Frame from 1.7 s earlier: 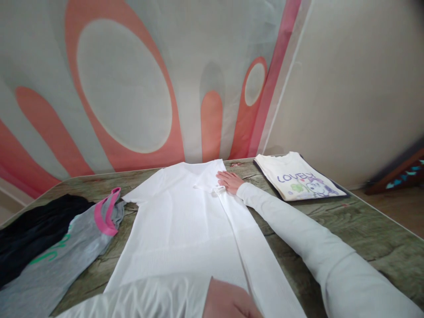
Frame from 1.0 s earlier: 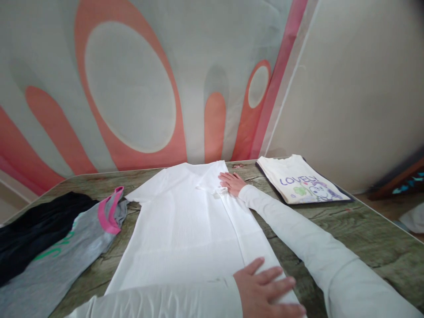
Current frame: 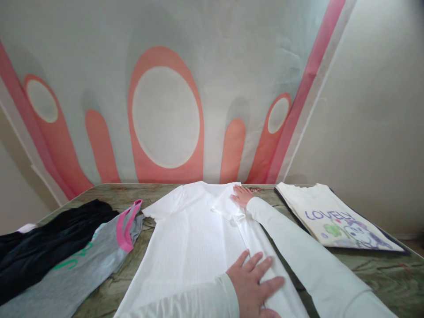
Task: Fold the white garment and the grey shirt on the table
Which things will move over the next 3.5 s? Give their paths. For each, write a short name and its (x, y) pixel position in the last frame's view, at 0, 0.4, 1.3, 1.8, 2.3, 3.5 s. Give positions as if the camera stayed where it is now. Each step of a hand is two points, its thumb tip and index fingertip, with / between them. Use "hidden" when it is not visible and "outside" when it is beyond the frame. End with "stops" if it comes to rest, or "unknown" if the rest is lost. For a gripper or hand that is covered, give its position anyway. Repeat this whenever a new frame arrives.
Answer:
white t-shirt: (202, 246) (202, 246) (202, 246) (218, 248) (220, 247) (214, 250)
left hand: outside/(286, 280) (278, 305)/(284, 282) (206, 248)/(203, 227) (216, 242)/(214, 222) (214, 242)/(212, 222) (167, 209)/(162, 200)
right hand: (233, 195)/(235, 187) (232, 192)/(234, 185) (248, 208)/(250, 201) (254, 205)/(256, 200) (256, 212)/(254, 201) (216, 245)/(208, 234)

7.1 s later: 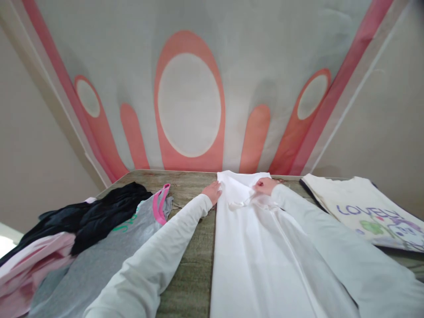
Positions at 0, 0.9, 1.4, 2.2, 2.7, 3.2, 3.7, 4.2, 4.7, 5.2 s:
white t-shirt: (255, 237) (249, 223) (249, 223) (250, 225) (248, 224) (251, 226) (251, 227) (252, 230) stops
left hand: (221, 192)/(222, 185) (216, 173)/(218, 170) (221, 172)/(222, 170) (224, 172)/(225, 171) (228, 184)/(229, 177) (227, 181)/(227, 175) (229, 196)/(230, 189) (231, 198)/(231, 189) unknown
right hand: (254, 182)/(253, 180) (250, 187)/(251, 188) (254, 185)/(258, 187) (256, 188)/(256, 186) (253, 189)/(254, 189) (253, 191)/(252, 188) (256, 191)/(254, 186) (246, 209)/(243, 208) (262, 191)/(264, 192) (261, 193)/(264, 194)

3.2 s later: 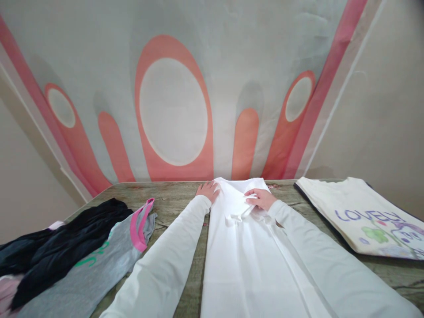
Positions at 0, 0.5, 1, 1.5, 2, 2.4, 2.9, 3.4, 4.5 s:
white t-shirt: (246, 242) (246, 245) (247, 249) (249, 248) (249, 248) (254, 254) (252, 251) stops
left hand: (219, 191)/(218, 184) (220, 208)/(221, 200) (223, 211)/(223, 200) unknown
right hand: (247, 201)/(245, 197) (250, 200)/(247, 195) (239, 224)/(236, 223) (256, 200)/(258, 201) (255, 203)/(258, 204) (257, 200)/(259, 199) (272, 216)/(267, 206) (260, 206)/(258, 197) (232, 264)/(225, 264)

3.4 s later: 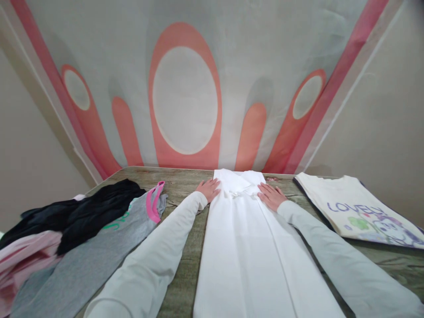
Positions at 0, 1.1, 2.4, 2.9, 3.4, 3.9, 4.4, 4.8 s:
white t-shirt: (246, 228) (248, 229) (249, 234) (250, 233) (250, 232) (251, 236) stops
left hand: (219, 191)/(221, 183) (214, 218)/(219, 206) (222, 245)/(234, 227) (226, 255)/(241, 236) (225, 244)/(234, 225) (229, 260)/(236, 229) (228, 260)/(235, 229) (225, 283)/(232, 243)
right hand: (260, 195)/(258, 187) (234, 234)/(227, 235) (252, 307)/(250, 306) outside/(246, 315) outside (238, 270)/(232, 234) (278, 222)/(271, 208) (281, 243)/(275, 222)

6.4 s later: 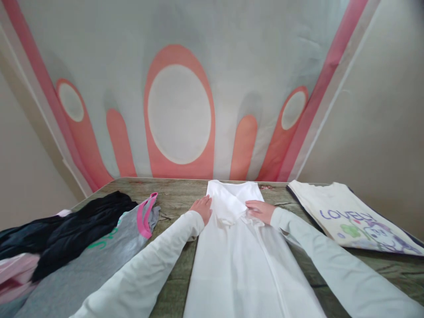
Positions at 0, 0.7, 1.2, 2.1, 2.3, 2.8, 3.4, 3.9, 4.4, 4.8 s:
left hand: (211, 210)/(212, 199) (219, 200)/(215, 191) (229, 210)/(228, 199) (222, 192)/(219, 183) (220, 189)/(217, 182) (231, 195)/(233, 187) (249, 213)/(251, 202) (249, 213)/(250, 202) (248, 211)/(250, 202) (235, 191)/(237, 187)
right hand: (249, 212)/(245, 207) (239, 200)/(238, 198) (236, 201)/(231, 194) unknown

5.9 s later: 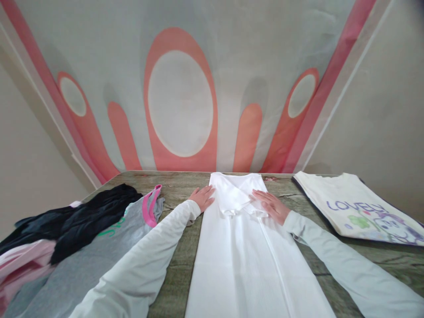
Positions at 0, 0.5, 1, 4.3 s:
white t-shirt: (244, 236) (244, 236) (244, 236) (242, 199)
left hand: (213, 199)/(216, 190) (226, 206)/(229, 197) (220, 222)/(223, 203) (214, 172)/(218, 173)
right hand: (261, 204)/(252, 194) (262, 203)/(256, 194) (276, 211)/(267, 201) (261, 180)/(260, 181)

